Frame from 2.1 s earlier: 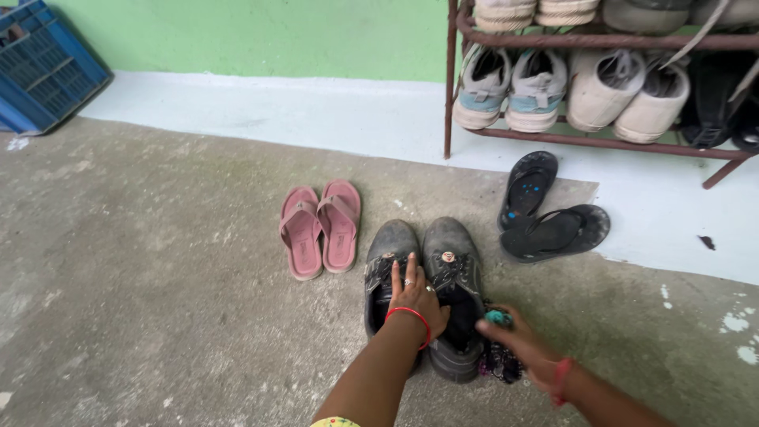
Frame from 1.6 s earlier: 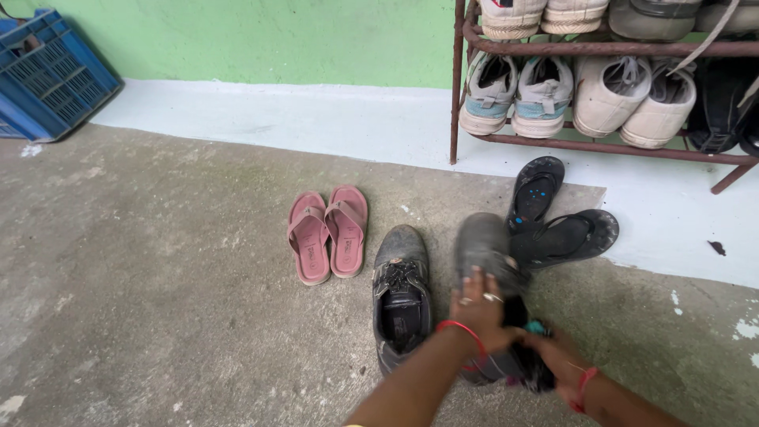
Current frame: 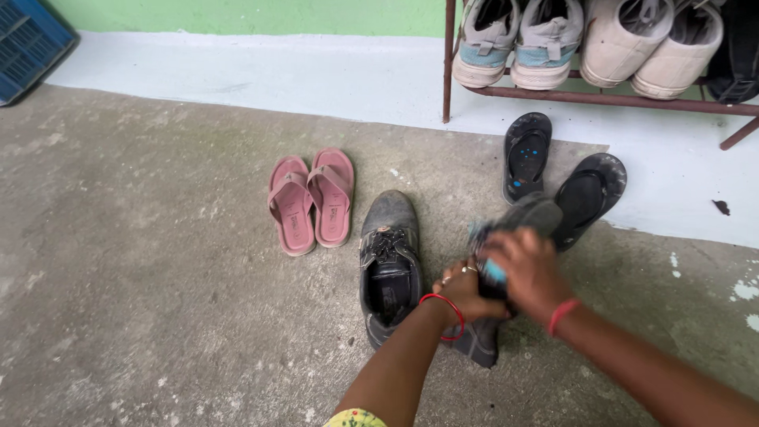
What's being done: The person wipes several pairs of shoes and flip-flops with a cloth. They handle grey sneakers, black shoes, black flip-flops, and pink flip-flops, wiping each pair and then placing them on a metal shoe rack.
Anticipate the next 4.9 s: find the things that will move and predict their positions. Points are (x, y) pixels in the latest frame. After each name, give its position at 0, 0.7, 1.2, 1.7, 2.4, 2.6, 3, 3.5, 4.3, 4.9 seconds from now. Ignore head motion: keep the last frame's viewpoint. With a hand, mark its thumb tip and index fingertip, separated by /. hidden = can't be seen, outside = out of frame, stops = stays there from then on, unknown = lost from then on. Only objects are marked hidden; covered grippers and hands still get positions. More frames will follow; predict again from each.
black lace-up shoe with round tag: (496, 282) (495, 292) (504, 279) (508, 278) (499, 276) (500, 277) (507, 280) (510, 271) stops
black lace-up shoe: (390, 269) (390, 269) (390, 269) (390, 269) (390, 269) (390, 269) (390, 269) (389, 280) (375, 261) (377, 261)
black and teal patterned cloth: (490, 263) (444, 396) (483, 336) (564, 321) (563, 242) (510, 237) (567, 297) (469, 233) (381, 217) (425, 213)
left hand: (504, 321)/(467, 259) (462, 258)/(463, 249) (464, 253)/(464, 246) (533, 312)/(506, 272) (475, 275)/(458, 276) (493, 281)/(472, 290) (502, 277)/(477, 291) (417, 281)/(360, 236) (393, 274)/(347, 227) (382, 259)/(358, 226)
right hand: (508, 278)/(483, 256) (455, 407)/(435, 389) (499, 346)/(474, 326) (583, 321)/(548, 307) (560, 249)/(564, 216) (516, 249)/(513, 214) (556, 283)/(552, 281) (482, 246)/(469, 216) (395, 230)/(367, 227) (425, 222)/(426, 209)

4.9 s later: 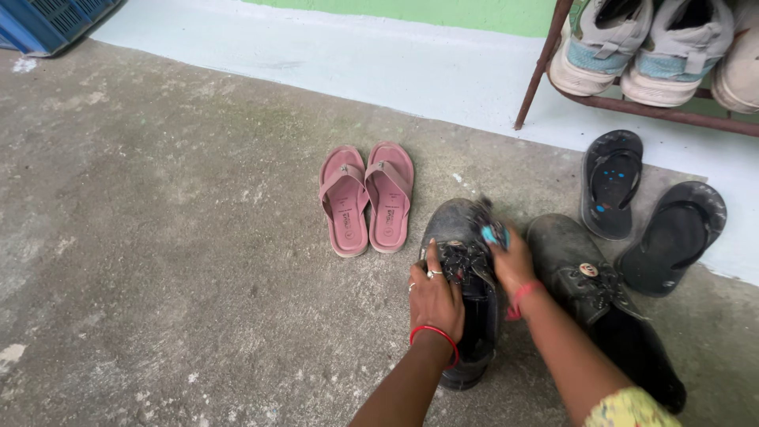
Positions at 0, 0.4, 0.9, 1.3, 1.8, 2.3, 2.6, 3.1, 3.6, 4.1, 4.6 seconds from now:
black lace-up shoe: (463, 292) (462, 293) (461, 288) (461, 302) (455, 300) (457, 283) (455, 286) (458, 295) (456, 300) (470, 337) (464, 311)
black and teal patterned cloth: (490, 229) (527, 322) (499, 252) (533, 328) (417, 203) (466, 213) (438, 223) (417, 292) (427, 300) (459, 368) (515, 329)
left hand: (453, 283)/(427, 240) (451, 281)/(426, 242) (451, 275)/(426, 242) (458, 273)/(425, 243) (412, 207)/(402, 193) (478, 223)/(474, 197) (443, 230)/(433, 230) (419, 298)/(412, 308) (429, 300)/(410, 306) (446, 372)/(462, 399) (492, 364)/(477, 332)
right hand: (490, 240)/(491, 225) (526, 316)/(528, 297) (496, 258)/(488, 254) (538, 318)/(529, 309) (478, 262)/(499, 237) (466, 275)/(489, 252) (472, 270)/(490, 252) (474, 270)/(492, 254) (472, 276)/(490, 253) (492, 420)/(511, 370) (524, 352)/(537, 314)

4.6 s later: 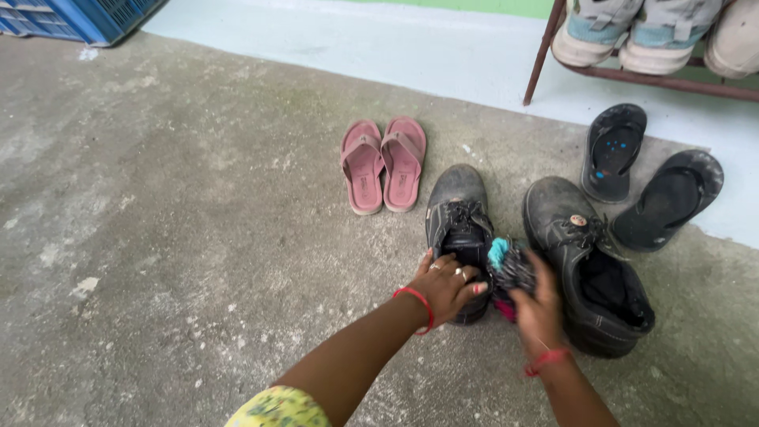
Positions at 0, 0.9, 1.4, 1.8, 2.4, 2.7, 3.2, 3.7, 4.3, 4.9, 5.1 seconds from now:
black lace-up shoe with round tag: (587, 261) (587, 261) (587, 261) (587, 261) (587, 261) (587, 261) (579, 262) (571, 261) (579, 244) (744, 62) outside
black lace-up shoe: (459, 240) (462, 246) (464, 238) (465, 239) (469, 240) (461, 244) (462, 241) (458, 242) (488, 241) outside outside
black and teal patterned cloth: (510, 270) (477, 324) (512, 269) (496, 316) (514, 327) (518, 323) (525, 313) (525, 313) (525, 313) hidden hidden
left hand: (484, 289)/(475, 270) (490, 287)/(480, 276) (492, 303)/(477, 272) (490, 290)/(478, 272) (498, 299)/(474, 281) (482, 310)/(468, 294) (480, 322)/(467, 292) (473, 298)/(461, 272) (499, 282)/(490, 258) (661, 92)/(647, 55) outside
right hand: (516, 287)/(529, 255) (464, 329)/(488, 311) (508, 271)/(522, 250) (498, 325)/(501, 299) (522, 339)/(517, 306) (529, 337)/(520, 286) (593, 350)/(589, 301) (598, 352)/(603, 316) (603, 280)/(620, 245) outside unknown

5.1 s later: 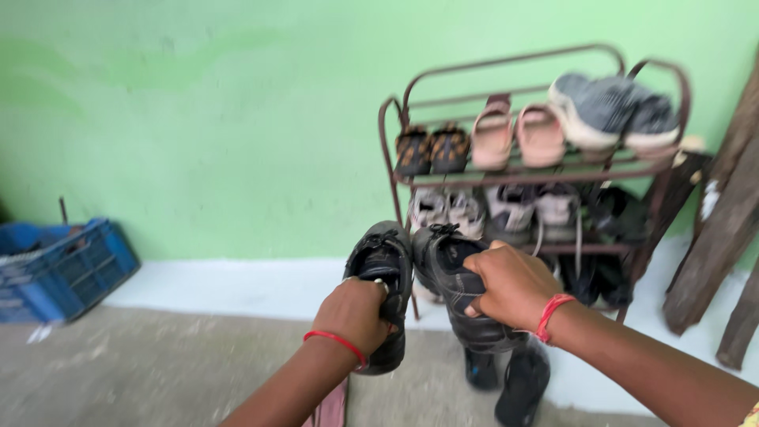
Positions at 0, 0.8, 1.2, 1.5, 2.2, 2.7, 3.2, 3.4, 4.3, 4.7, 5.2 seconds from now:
black lace-up shoe with round tag: (463, 285) (535, 112) (528, 84) (522, 91) (532, 87) (537, 85) (535, 87) (535, 88) hidden hidden hidden
black lace-up shoe: (379, 291) (460, 113) (468, 80) (469, 81) (471, 99) (475, 94) (474, 98) (475, 99) hidden hidden hidden
left hand: (390, 325)/(381, 309) (479, 138)/(468, 118) (494, 111)/(483, 98) (490, 118)/(481, 101) (492, 116)/(466, 85) (494, 129)/(468, 67) (502, 136)/(486, 78) (501, 150)/(493, 87) (479, 335)/(467, 317) (480, 396)/(465, 403) (484, 384)/(472, 400)
right hand: (469, 312)/(477, 288) (535, 124)/(544, 91) (519, 104)/(531, 75) (515, 111)/(524, 85) (531, 133)/(533, 98) (533, 130)/(536, 79) (525, 130)/(530, 81) (530, 131)/(531, 86) (519, 314)/(519, 301) (536, 418)/outside (523, 418)/outside

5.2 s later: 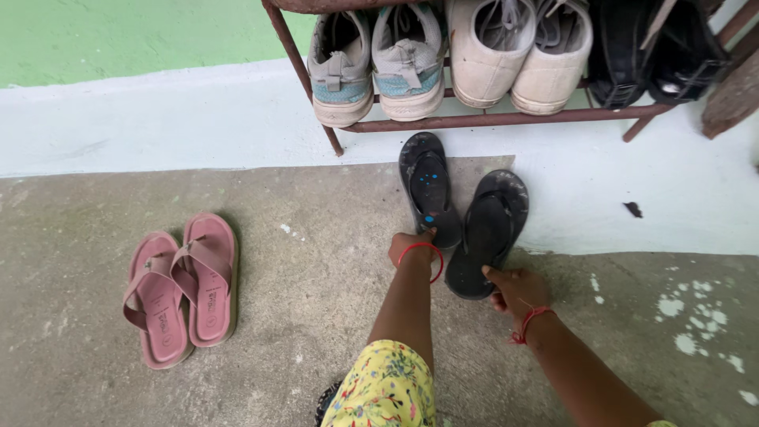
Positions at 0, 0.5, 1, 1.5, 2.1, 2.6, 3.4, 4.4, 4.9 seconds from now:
black and teal patterned cloth: (328, 403) (328, 403) (328, 403) (328, 403) outside (242, 338) (231, 374) (256, 316) (278, 291)
black flip-flop with blue dots: (429, 190) (339, 274) (303, 333) (297, 359) (310, 342) (297, 340) (308, 346) (320, 332) (318, 336)
plain black flip-flop: (487, 234) (428, 273) (408, 331) (385, 324) (382, 312) stops
left hand: (435, 229)/(419, 246) (322, 312)/(309, 313) (298, 369)/(290, 378) (276, 423)/(252, 388) (303, 425)/(281, 355) outside/(273, 339) outside/(276, 345) (336, 377)/(280, 315) (331, 378)/(274, 314)
right hand: (485, 271)/(496, 285) (468, 313)/(486, 299) (449, 340)/(467, 326) (375, 380)/(396, 340) (294, 414)/(300, 388) (288, 353)/(305, 334) (304, 361)/(300, 336) (333, 310)/(307, 282) (330, 302)/(325, 281)

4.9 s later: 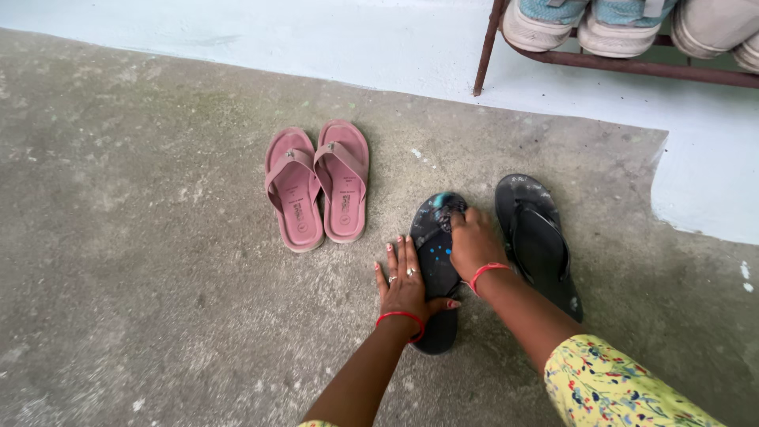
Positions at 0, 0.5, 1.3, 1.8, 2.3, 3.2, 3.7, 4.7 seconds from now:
black and teal patterned cloth: (448, 210) (542, 234) (557, 240) (554, 291) (579, 332) (564, 267) (619, 300) (521, 251)
plain black flip-flop: (537, 246) (537, 246) (544, 247) (545, 252) (532, 295) (530, 311) (527, 309) (517, 312)
left hand: (458, 311)/(403, 240) (479, 300)/(440, 227) (562, 222)/(519, 194) (578, 249)/(546, 194) (576, 293)/(544, 245) (555, 328)/(522, 245) (536, 320)/(544, 279) (533, 324)/(534, 304)
right hand: (462, 239)/(454, 219) (557, 264)/(558, 233) (527, 252)/(512, 229) (541, 324)/(542, 291) (605, 335)/(600, 320) (564, 301)/(554, 282) (636, 307)/(633, 286) (548, 266)/(532, 257)

